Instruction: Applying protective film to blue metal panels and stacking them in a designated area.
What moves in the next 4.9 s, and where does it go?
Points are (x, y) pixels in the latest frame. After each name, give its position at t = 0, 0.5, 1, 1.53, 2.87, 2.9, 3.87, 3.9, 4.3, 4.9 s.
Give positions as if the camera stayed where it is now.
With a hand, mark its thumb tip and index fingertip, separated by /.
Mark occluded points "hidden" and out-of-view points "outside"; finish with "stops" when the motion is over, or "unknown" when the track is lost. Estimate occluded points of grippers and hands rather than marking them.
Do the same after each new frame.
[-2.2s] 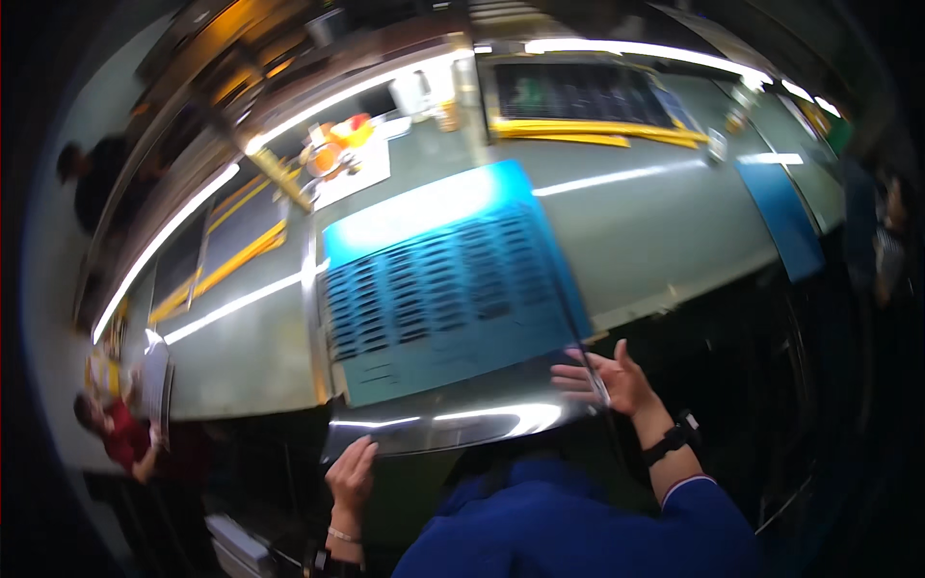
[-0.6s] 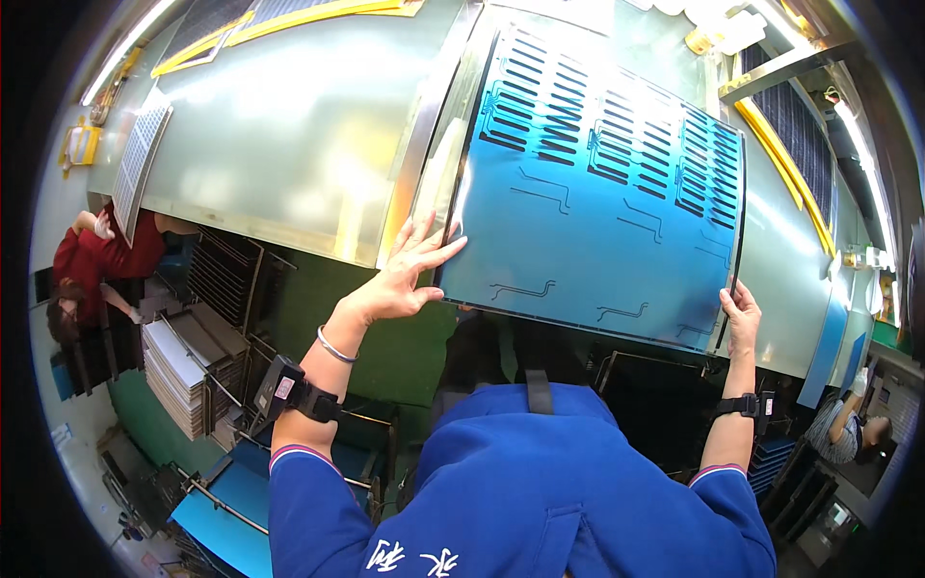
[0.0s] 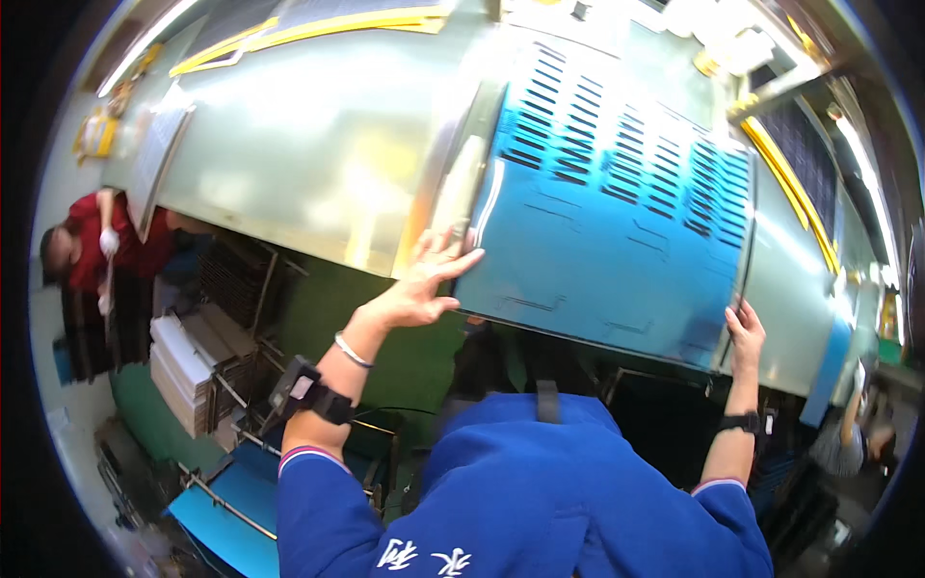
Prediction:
clear film with black slot pattern: (614, 217) (623, 227) (636, 216) (631, 212) (629, 213) (630, 214) (641, 197) (641, 199) (633, 199) (629, 192)
left hand: (458, 305)/(482, 250) (454, 299)/(491, 247) (448, 307)/(480, 255) (446, 309)/(476, 258) (596, 297)/(600, 253) (618, 297)/(632, 256) (559, 85)/(550, 69) (566, 86)/(557, 71) (557, 88)/(549, 72) (554, 86)/(548, 73)
right hand: (730, 312)/(738, 296) (747, 321)/(751, 298) (739, 189)/(744, 171) (735, 178)/(737, 164) (737, 184)/(747, 171) (737, 184)/(748, 171) (730, 224)/(760, 206) (728, 245)/(762, 226) (705, 363)/(740, 318) (709, 363)/(735, 322)

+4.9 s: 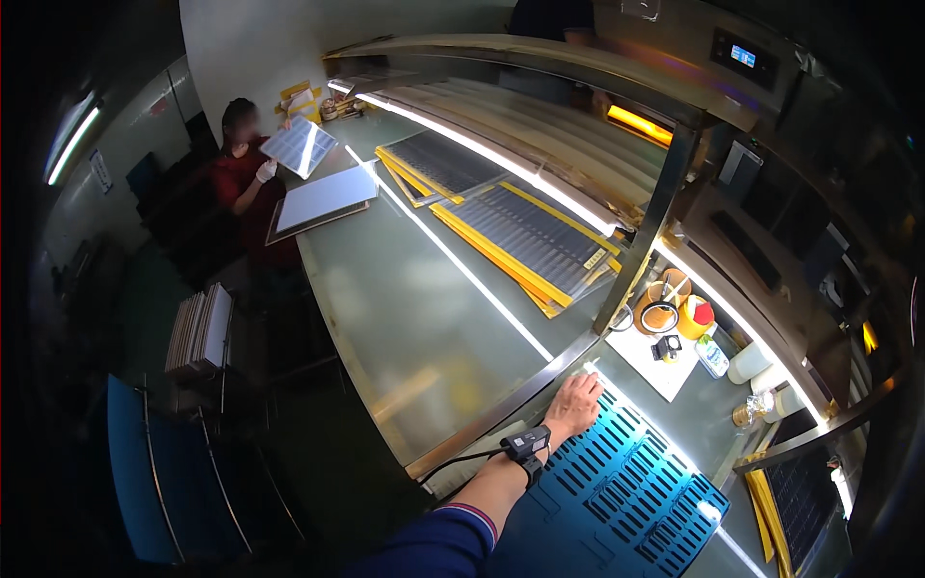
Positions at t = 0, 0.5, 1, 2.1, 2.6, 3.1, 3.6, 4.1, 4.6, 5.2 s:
clear film with black slot pattern: (604, 503) (610, 500) (586, 511) (553, 534) (561, 536) (574, 549) (492, 516) (460, 477) (445, 494) (411, 459)
blue metal panel: (604, 503) (604, 503) (604, 503) (556, 532) (562, 527) (573, 524) (508, 497) (483, 461) (471, 477) (448, 432)
left hand: (596, 400)/(598, 387) (608, 412)/(601, 370) (481, 501)/(480, 465) (423, 501)/(428, 487) (422, 456)/(422, 467) (400, 463)/(422, 449) (332, 467)/(356, 465) (401, 536)/(407, 537) (398, 528)/(408, 511) (346, 515)/(346, 503)
right hand: outside (707, 525)/(734, 507) outside outside outside outside outside/(636, 577) outside/(593, 575) outside (565, 540)/(562, 533)

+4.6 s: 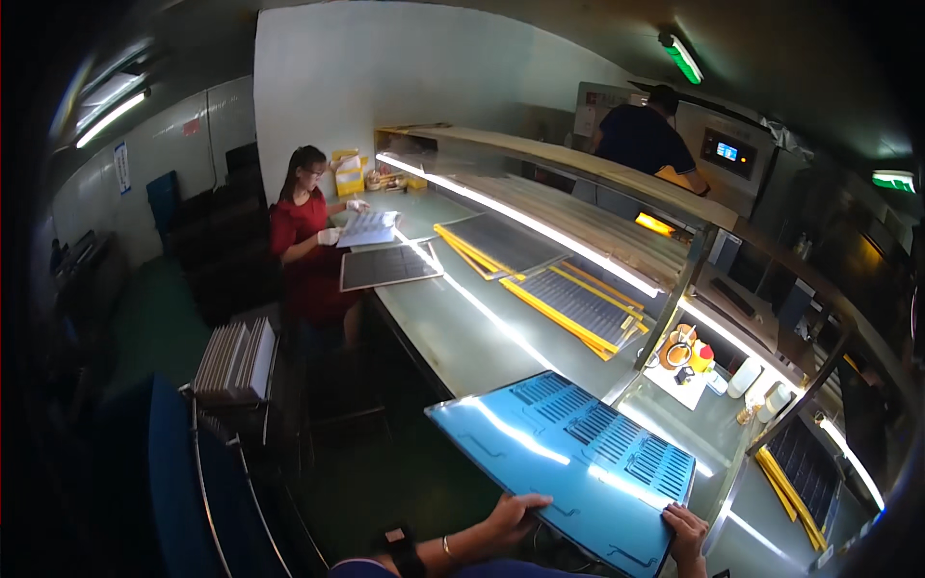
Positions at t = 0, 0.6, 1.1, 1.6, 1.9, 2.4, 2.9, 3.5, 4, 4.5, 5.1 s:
clear film with black slot pattern: (578, 465) (569, 430) (835, 340) (904, 381) (875, 388) (864, 398) (826, 462) outside (633, 506) (525, 429) (511, 421)
blue metal panel: (578, 465) (568, 429) (819, 330) (901, 381) (873, 388) (864, 398) (828, 456) (694, 577) (632, 503) (526, 430) (511, 421)
left hand: (549, 498)/(551, 485) (538, 472)/(539, 461) (817, 443)/(785, 318) (622, 493)/(630, 473) (625, 496)/(627, 479) (616, 516)/(610, 505) (646, 520)/(647, 509) (640, 573)/outside (554, 514)/(558, 511) (446, 419)/(451, 417) (458, 464)/(445, 465)
right hand: (667, 521)/(666, 516) (658, 489)/(658, 479) (809, 415)/(819, 414) (894, 398)/(897, 402) (892, 407)/(891, 414) (852, 462)/(853, 456) unknown

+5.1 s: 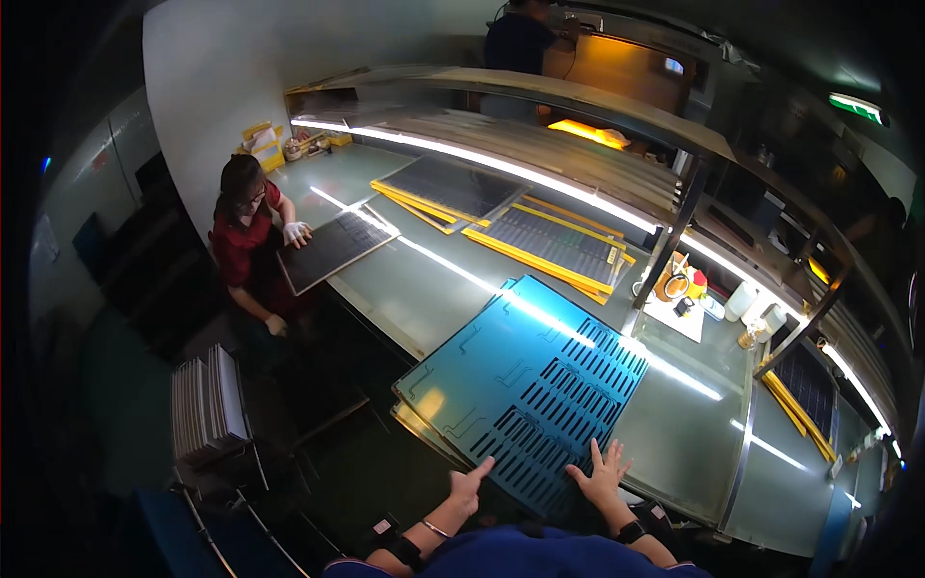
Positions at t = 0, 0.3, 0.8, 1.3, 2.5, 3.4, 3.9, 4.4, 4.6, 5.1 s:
left hand: (483, 458)/(467, 460) (489, 455)/(484, 455) stops

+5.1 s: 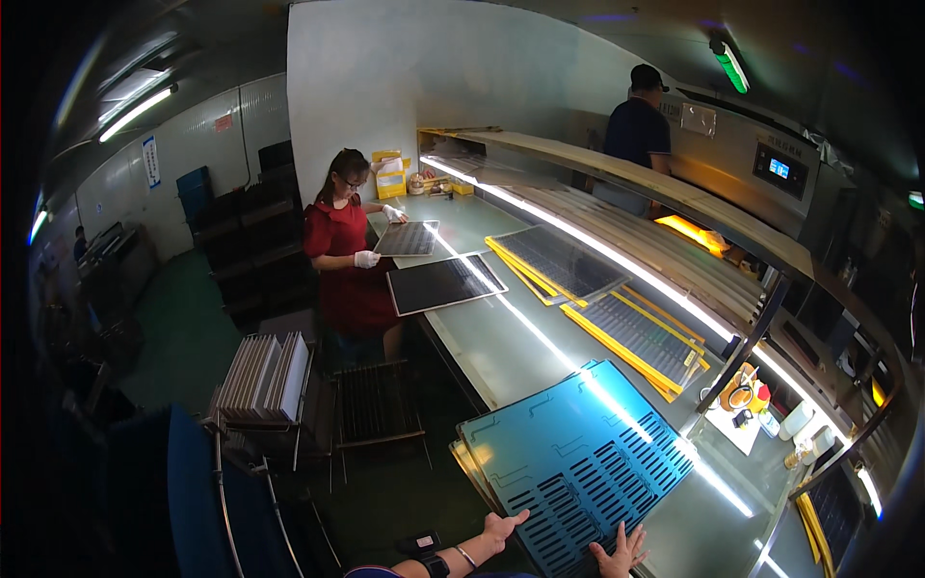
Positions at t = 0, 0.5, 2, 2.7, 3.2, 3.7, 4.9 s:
clear film with black slot pattern: (575, 465) (576, 464) (569, 458) (549, 441) (555, 426) stops
blue metal panel: (575, 465) (576, 464) (569, 458) (549, 441) (555, 426) stops
left hand: (527, 510)/(516, 515) (521, 512)/(510, 516) (528, 507)/(530, 506) (500, 507)/(499, 501) (527, 483)/(528, 478) (685, 573)/(692, 558) outside/(684, 565)
right hand: (592, 548)/(624, 524) (594, 544)/(627, 528) (564, 544)/(566, 540) outside outside unknown

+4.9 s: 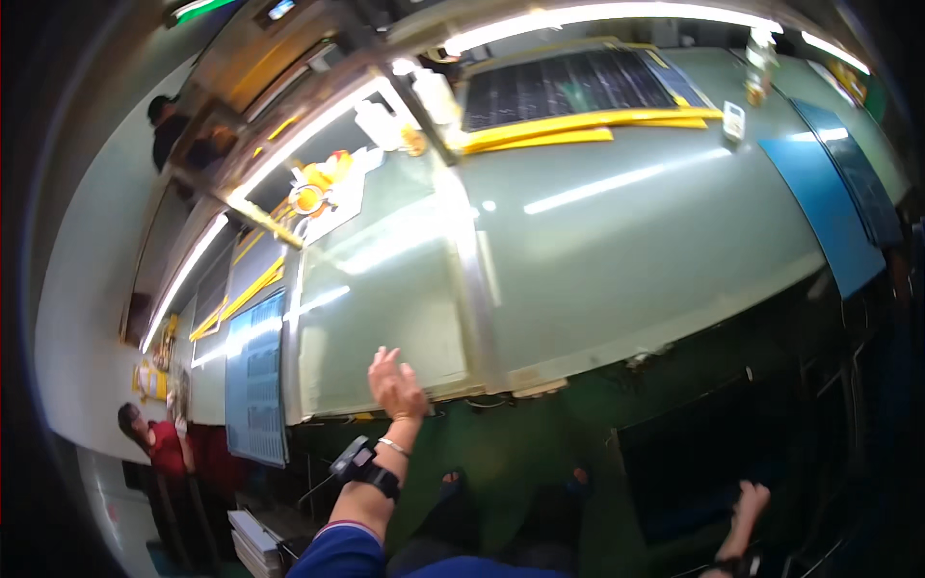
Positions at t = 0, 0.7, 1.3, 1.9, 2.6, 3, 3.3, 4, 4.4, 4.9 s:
plain blue metal panel: hidden hidden (379, 310) (364, 320) (415, 327) (421, 324) (402, 330) (391, 349) (436, 406) (413, 349)
left hand: (409, 364)/(399, 350) (409, 404)/(412, 393) (326, 461)/(340, 472) (298, 458)/(306, 461) (318, 454)/(328, 462) (328, 416)/(337, 420) (317, 422)/(322, 425) (296, 389)/(323, 390) (335, 367)/(360, 378) (326, 424)/(343, 418)

